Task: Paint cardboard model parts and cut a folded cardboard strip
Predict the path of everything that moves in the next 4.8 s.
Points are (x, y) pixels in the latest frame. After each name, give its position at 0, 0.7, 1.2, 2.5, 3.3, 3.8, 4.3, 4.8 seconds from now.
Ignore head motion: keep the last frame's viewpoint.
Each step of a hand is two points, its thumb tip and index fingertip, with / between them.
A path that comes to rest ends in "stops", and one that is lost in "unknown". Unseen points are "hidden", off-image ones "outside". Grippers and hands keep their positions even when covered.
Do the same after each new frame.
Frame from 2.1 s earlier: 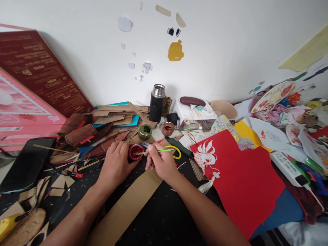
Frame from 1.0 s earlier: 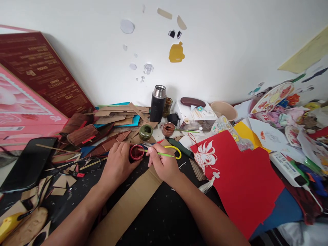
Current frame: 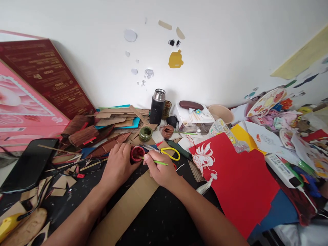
green-handled paintbrush: (153, 161) (156, 154) hidden (156, 152) (155, 151) (155, 150) (155, 151) (155, 155)
right hand: (145, 155)/(145, 165) (150, 145)/(151, 157) unknown

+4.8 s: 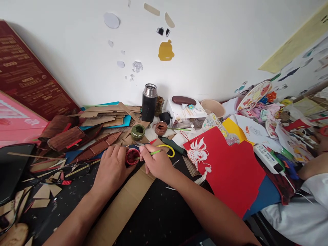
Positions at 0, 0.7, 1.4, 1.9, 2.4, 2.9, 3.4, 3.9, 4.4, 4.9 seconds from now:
green-handled paintbrush: (149, 154) (148, 151) (149, 153) (150, 151) (151, 155) (153, 159) (152, 155) (157, 154) (159, 153) (157, 156)
right hand: (138, 146)/(142, 159) (138, 145)/(140, 158) (137, 148)/(144, 160) (144, 139)/(146, 152) (142, 149)/(142, 159) (143, 160)/(143, 163) (146, 149)/(148, 159) (154, 146)/(156, 156) (155, 147)/(159, 157) (150, 155)/(153, 163)

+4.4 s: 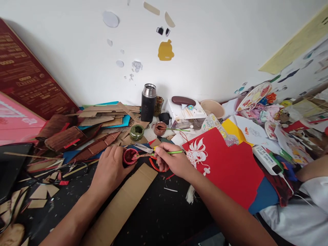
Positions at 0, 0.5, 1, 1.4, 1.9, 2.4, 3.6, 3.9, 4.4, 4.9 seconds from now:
green-handled paintbrush: (158, 154) (155, 157) (155, 159) (154, 159) (156, 162) (158, 161) (158, 162) (159, 161) (150, 161) (149, 172)
right hand: (154, 147)/(158, 158) (148, 155)/(151, 164) (147, 161)/(150, 167) (146, 155)/(149, 166) (147, 164)/(153, 172) (148, 163)/(154, 172) (149, 163)/(154, 172) (150, 160)/(155, 170) (140, 162)/(145, 171) (137, 175)/(144, 180)

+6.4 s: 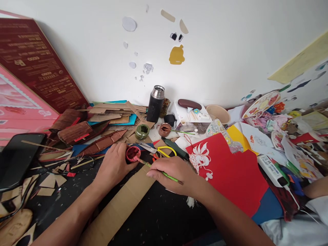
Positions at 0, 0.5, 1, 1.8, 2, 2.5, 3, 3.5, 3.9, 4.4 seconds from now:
green-handled paintbrush: (158, 171) (158, 163) (162, 153) (159, 161) (158, 160) (157, 156) (158, 152) (162, 151) stops
left hand: (136, 157)/(129, 155) (136, 157)/(129, 154) (137, 158)/(129, 154) (136, 158)/(131, 154) (137, 158)/(130, 154) (137, 158)/(130, 154) (136, 157)/(128, 134) (123, 171)/(121, 147) (128, 212)/(126, 180) (120, 213)/(126, 180)
right hand: (148, 173)/(153, 180) (150, 161)/(156, 172) (153, 146)/(153, 158) (152, 159)/(152, 166) (152, 158)/(153, 166) (151, 152)/(151, 160) (160, 144)/(155, 154) (166, 144)/(159, 152) stops

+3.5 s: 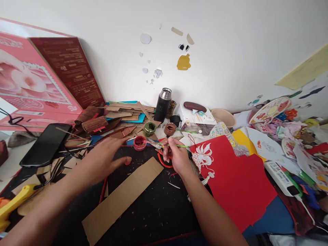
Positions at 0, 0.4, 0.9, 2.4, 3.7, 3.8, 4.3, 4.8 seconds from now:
green-handled paintbrush: (167, 145) (166, 145) (166, 145) (159, 141) (161, 142) stops
long folded cardboard strip: (124, 197) (125, 192) (127, 191) (128, 190) (122, 188) (122, 189) (124, 188) (121, 182)
left hand: (132, 159)/(130, 140) (133, 199)/(132, 170) (126, 199)/(132, 170) (124, 201)/(133, 173) (121, 179)/(125, 175) (122, 180)/(123, 182) (127, 179)/(122, 185) (123, 176)/(116, 181)
right hand: (170, 137)/(164, 145) (172, 138)/(165, 145) (171, 137)/(165, 145) (151, 138)/(152, 137) (154, 161)/(155, 165) stops

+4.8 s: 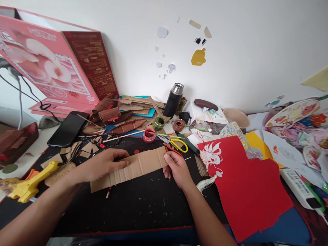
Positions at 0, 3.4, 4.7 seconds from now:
long folded cardboard strip: (131, 168) hidden (118, 154)
red and yellow scissors: (170, 143) (174, 159) (151, 184)
right hand: (164, 153)/(162, 159) (174, 162)/(173, 160) (155, 193)/(149, 184)

